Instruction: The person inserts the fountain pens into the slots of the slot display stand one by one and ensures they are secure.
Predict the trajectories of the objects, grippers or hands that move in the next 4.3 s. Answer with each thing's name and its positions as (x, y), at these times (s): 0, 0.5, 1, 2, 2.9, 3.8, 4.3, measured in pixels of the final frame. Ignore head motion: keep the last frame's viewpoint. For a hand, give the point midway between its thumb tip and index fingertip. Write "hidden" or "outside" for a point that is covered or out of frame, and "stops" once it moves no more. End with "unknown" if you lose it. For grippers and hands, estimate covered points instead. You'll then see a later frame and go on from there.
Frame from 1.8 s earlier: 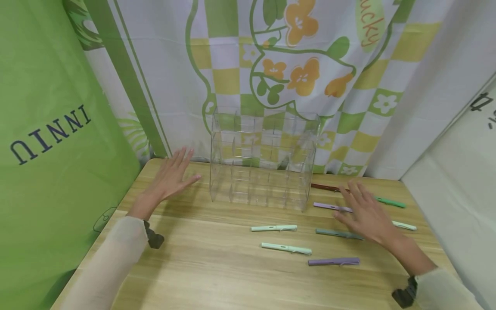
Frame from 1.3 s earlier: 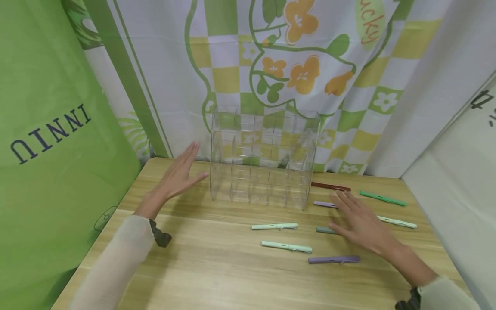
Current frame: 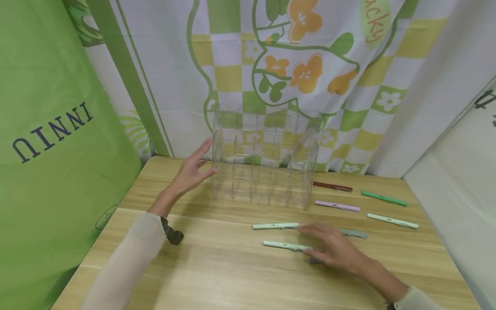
pale mint green fountain pen: (288, 246) (288, 246) (288, 246) (289, 246) (291, 237) (302, 213) (312, 196)
right hand: (303, 240) (300, 246) (298, 249) (299, 246) (303, 236) (315, 214) (324, 197)

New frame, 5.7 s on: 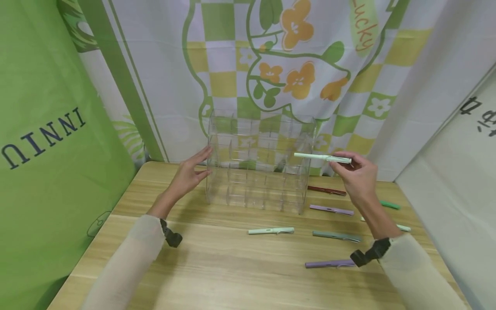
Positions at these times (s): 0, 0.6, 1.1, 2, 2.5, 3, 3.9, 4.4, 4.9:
pale mint green fountain pen: (322, 158) (319, 150) (314, 147) (308, 149) stops
right hand: (333, 158) (329, 150) (323, 147) (317, 145) (318, 144) (324, 151) (322, 179) (313, 200) (299, 217)

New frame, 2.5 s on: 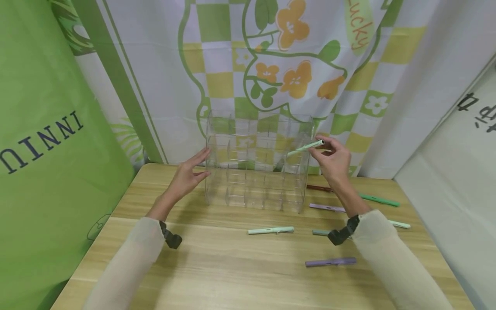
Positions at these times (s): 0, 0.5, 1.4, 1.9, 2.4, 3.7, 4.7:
right hand: (315, 144) (322, 150) (321, 178) (312, 199) (299, 216) (284, 230) (282, 231)

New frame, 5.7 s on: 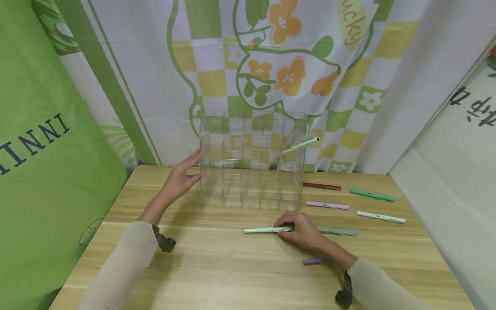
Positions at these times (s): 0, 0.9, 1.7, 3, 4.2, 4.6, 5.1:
pale mint green fountain pen: (267, 230) (269, 224) (272, 208) (278, 176) (279, 150) (277, 146) (274, 145)
right hand: (279, 230) (279, 223) (284, 208) (292, 175) (292, 152) (289, 146) (285, 144)

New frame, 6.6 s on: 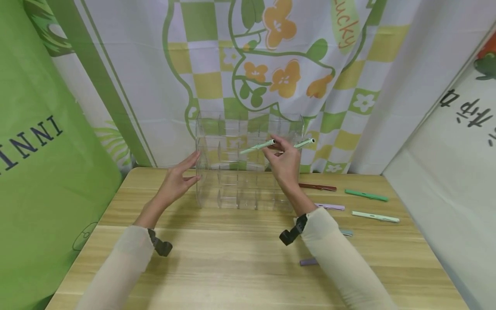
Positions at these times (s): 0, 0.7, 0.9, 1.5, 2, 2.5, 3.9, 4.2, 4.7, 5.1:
right hand: (270, 142) (276, 142) (278, 145) (283, 156) (291, 174) (299, 188) (327, 238) (330, 247) (335, 258) (335, 260)

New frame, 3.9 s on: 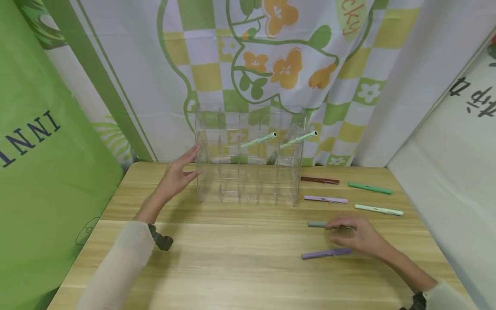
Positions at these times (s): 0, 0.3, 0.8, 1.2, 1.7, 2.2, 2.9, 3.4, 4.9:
dark purple fountain pen: (327, 253) (327, 253) (327, 253) (327, 253) (327, 253) (327, 250) (327, 247) (327, 240) (322, 215)
right hand: (330, 233) (333, 242) (337, 253) (337, 255) (336, 255) (336, 253) (336, 249) (337, 241) (333, 217)

